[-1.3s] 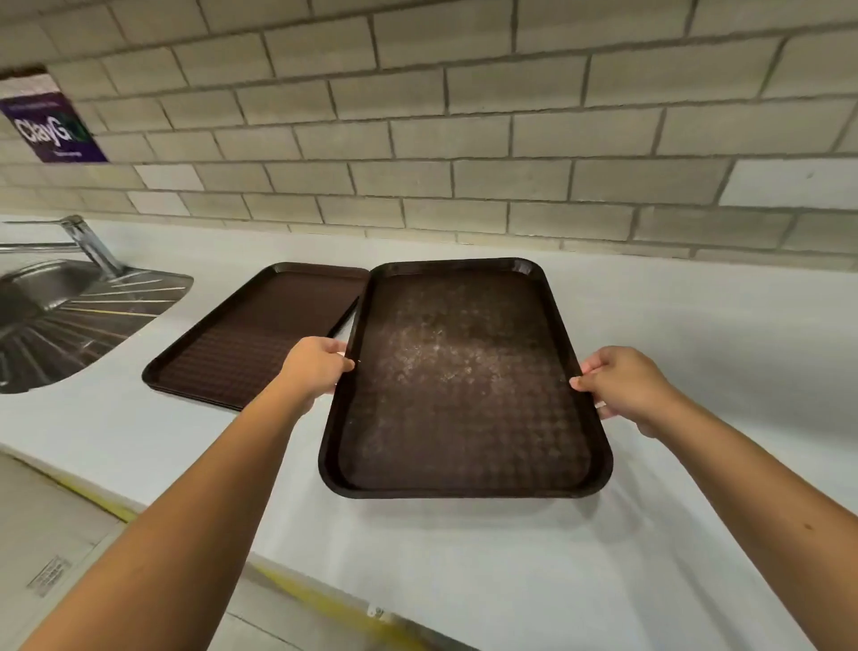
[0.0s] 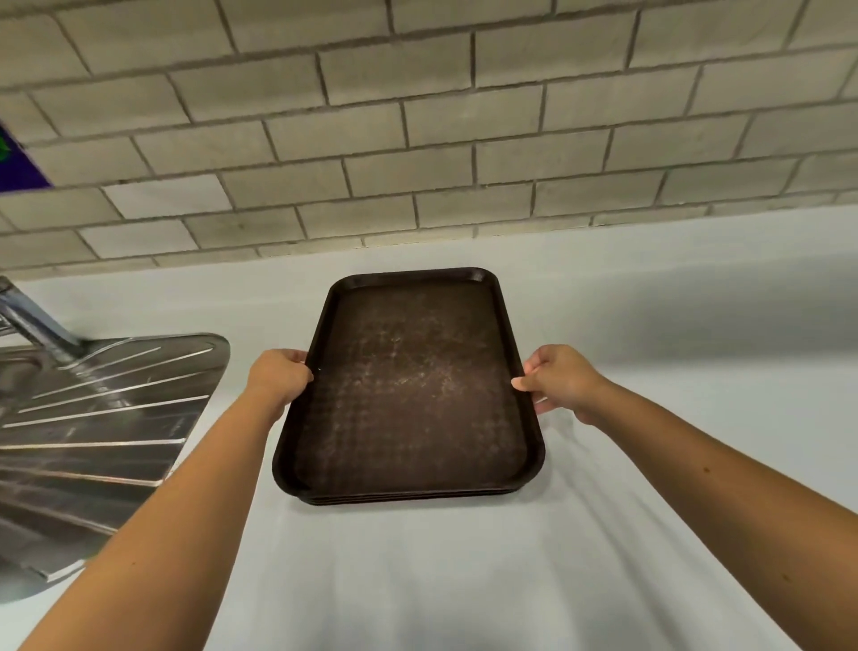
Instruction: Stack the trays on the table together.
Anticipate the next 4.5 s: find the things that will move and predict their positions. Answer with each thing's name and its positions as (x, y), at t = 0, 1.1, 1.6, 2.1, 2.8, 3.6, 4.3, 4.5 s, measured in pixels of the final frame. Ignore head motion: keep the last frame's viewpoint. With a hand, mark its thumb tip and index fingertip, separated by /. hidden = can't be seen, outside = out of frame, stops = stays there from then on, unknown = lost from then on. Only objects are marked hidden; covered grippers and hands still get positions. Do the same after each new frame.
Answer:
scuffed dark brown tray: (413, 380) (412, 387) (456, 390) (706, 390) outside outside outside outside
brown plastic tray stack: (413, 403) (412, 397) (455, 401) (703, 405) outside outside outside outside
left hand: (304, 381)/(312, 363) (312, 363)/(313, 382) (348, 353)/(349, 376) (562, 330)/(548, 362) outside outside outside outside
right hand: (516, 382)/(526, 376) (506, 370)/(518, 378) (567, 374)/(572, 393) outside outside outside outside outside

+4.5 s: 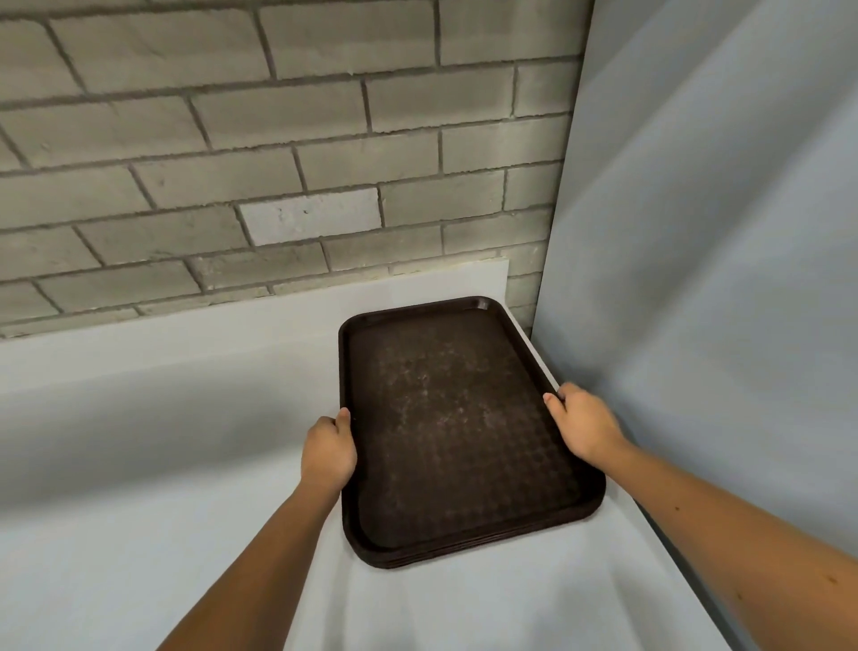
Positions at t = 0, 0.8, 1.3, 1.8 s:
left hand: (341, 407)/(348, 431) (354, 401)/(360, 422) (354, 402)/(361, 423) (355, 435)/(359, 442)
right hand: (549, 392)/(559, 407) (568, 385)/(563, 388) (568, 385)/(564, 389) (559, 403)/(564, 380)

